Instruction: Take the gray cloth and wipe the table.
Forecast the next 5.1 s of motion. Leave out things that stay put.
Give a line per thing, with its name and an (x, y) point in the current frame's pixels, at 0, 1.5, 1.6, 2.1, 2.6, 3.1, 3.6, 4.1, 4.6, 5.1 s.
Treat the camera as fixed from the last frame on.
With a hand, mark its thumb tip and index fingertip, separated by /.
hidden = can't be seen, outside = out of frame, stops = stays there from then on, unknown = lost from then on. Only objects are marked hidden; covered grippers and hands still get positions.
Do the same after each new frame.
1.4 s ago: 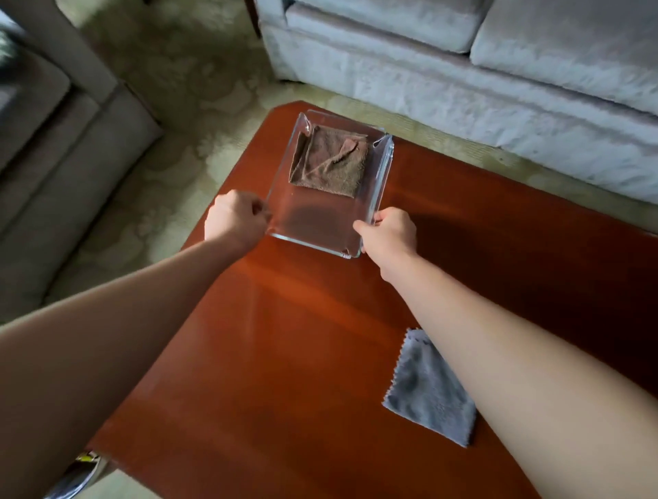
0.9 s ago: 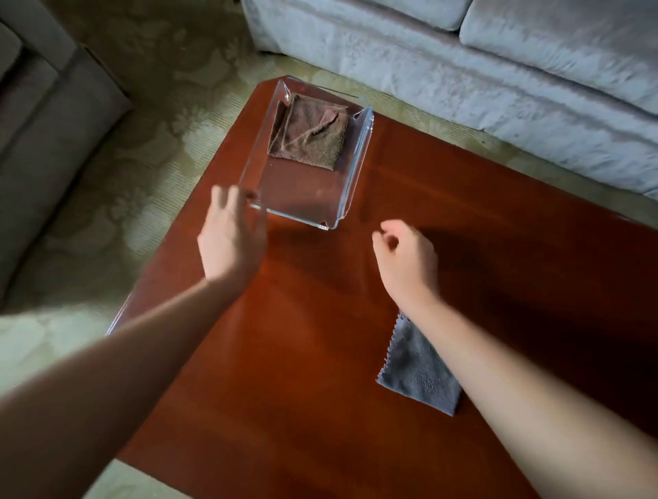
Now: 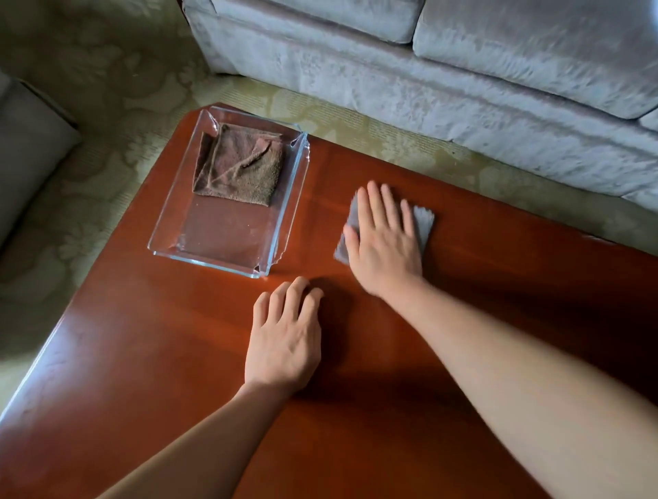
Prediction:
gray cloth with zigzag edges: (386, 235) (546, 235) (607, 257) outside outside outside outside outside outside (425, 301)
left hand: (309, 317)/(311, 293) (475, 289)/(467, 259) (524, 289)/(513, 259) (553, 286)/(537, 261) (574, 288)/(552, 259) outside outside (638, 338)/(613, 301) (540, 324)/(528, 303) (334, 321)/(329, 301)
right hand: (351, 226)/(368, 192) (514, 221)/(535, 194) (579, 241)/(593, 218) (648, 261)/(650, 244) outside outside outside outside outside (395, 283)/(412, 246)

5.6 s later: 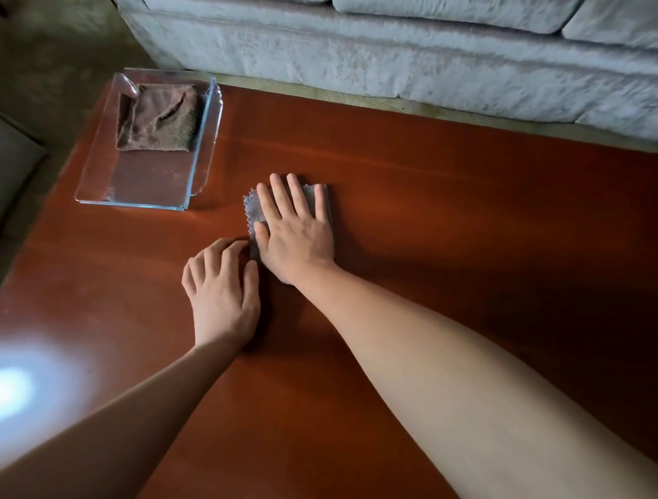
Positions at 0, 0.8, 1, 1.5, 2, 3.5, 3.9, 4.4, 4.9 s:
gray cloth with zigzag edges: (289, 222) outside outside outside outside (335, 312) (532, 349) outside outside
left hand: (248, 264)/(243, 246) (564, 283)/(532, 259) (617, 289)/(582, 262) (616, 286)/(582, 261) (510, 299)/(490, 275) (285, 318)/(262, 278) (442, 337)/(404, 294) (571, 385)/(539, 337) (569, 383)/(545, 338)
right hand: (261, 222)/(267, 185) (639, 277)/(639, 240) outside outside outside (309, 313)/(316, 268) (510, 344)/(512, 299) outside outside

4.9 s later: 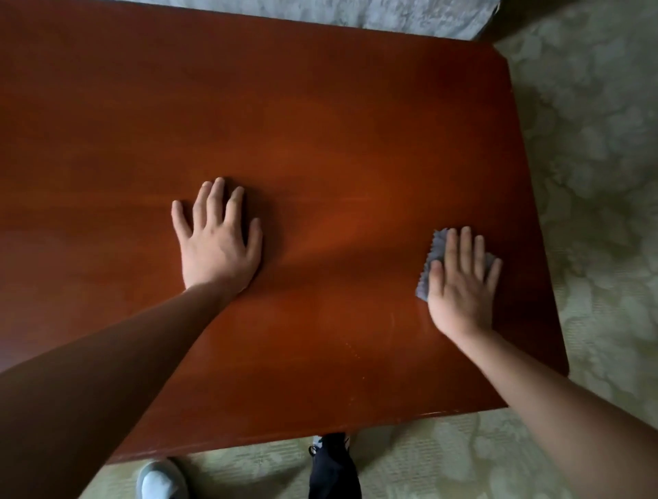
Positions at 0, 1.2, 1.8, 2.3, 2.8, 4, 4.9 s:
gray cloth with zigzag edges: (458, 270) (411, 347) (317, 367) (532, 354) (533, 330) (224, 394) (20, 423)
left hand: (252, 219)/(234, 189) (89, 279)/(89, 240) (259, 301)/(270, 267) (433, 342)/(431, 309) (467, 318)/(466, 278) outside outside
right hand: (439, 260)/(454, 234) (386, 330)/(408, 298) (290, 370)/(290, 324) (507, 341)/(510, 307) (515, 319)/(522, 287) (188, 405)/(193, 351) outside

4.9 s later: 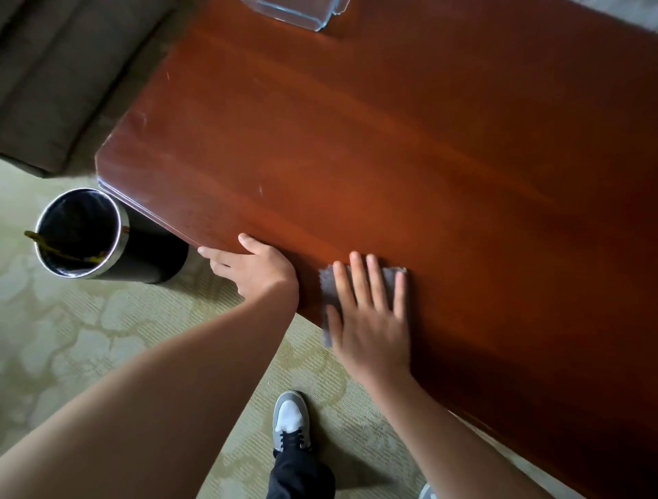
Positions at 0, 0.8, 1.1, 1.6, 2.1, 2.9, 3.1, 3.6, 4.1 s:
gray cloth with zigzag edges: (364, 307) (360, 233) (439, 145) (328, 282) (224, 119) (151, 105) (118, 167) (176, 85) (170, 178)
left hand: (236, 240)/(199, 256) (240, 237)/(203, 253) (241, 238)/(205, 253) (168, 232)/(180, 239) (129, 206)/(159, 220) (134, 210)/(162, 220) (135, 210)/(160, 218) (133, 209)/(160, 217) (117, 232)/(159, 214)
right hand: (331, 305)/(344, 263) (330, 228)/(340, 190) (417, 131)/(444, 106) (302, 294)/(312, 250) (196, 131)/(199, 98) (119, 112)/(125, 88) (94, 189)/(91, 177) (150, 97)/(156, 70) (159, 197)/(137, 178)

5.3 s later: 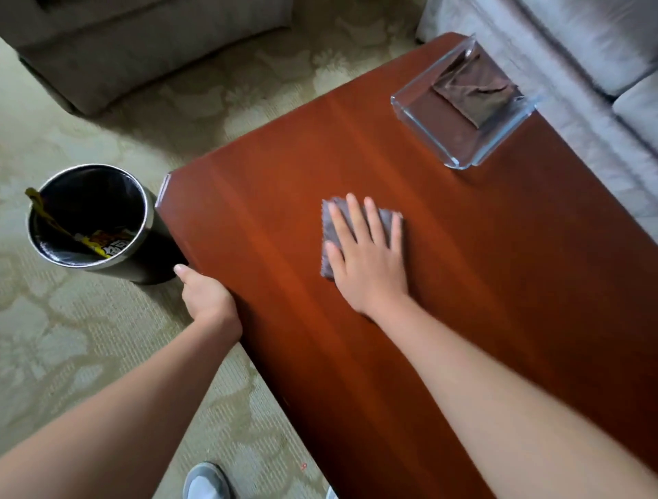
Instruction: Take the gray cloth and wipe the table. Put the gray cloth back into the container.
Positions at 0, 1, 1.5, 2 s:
gray cloth with zigzag edges: (362, 241) (428, 376) (449, 223) (448, 121)
left hand: (174, 268)/(196, 275) (419, 343)/(399, 335) (428, 200)/(429, 190) (441, 97)/(446, 87)
right hand: (333, 244)/(338, 208) (457, 381)/(465, 381) (480, 233)/(486, 241) (483, 128)/(490, 129)

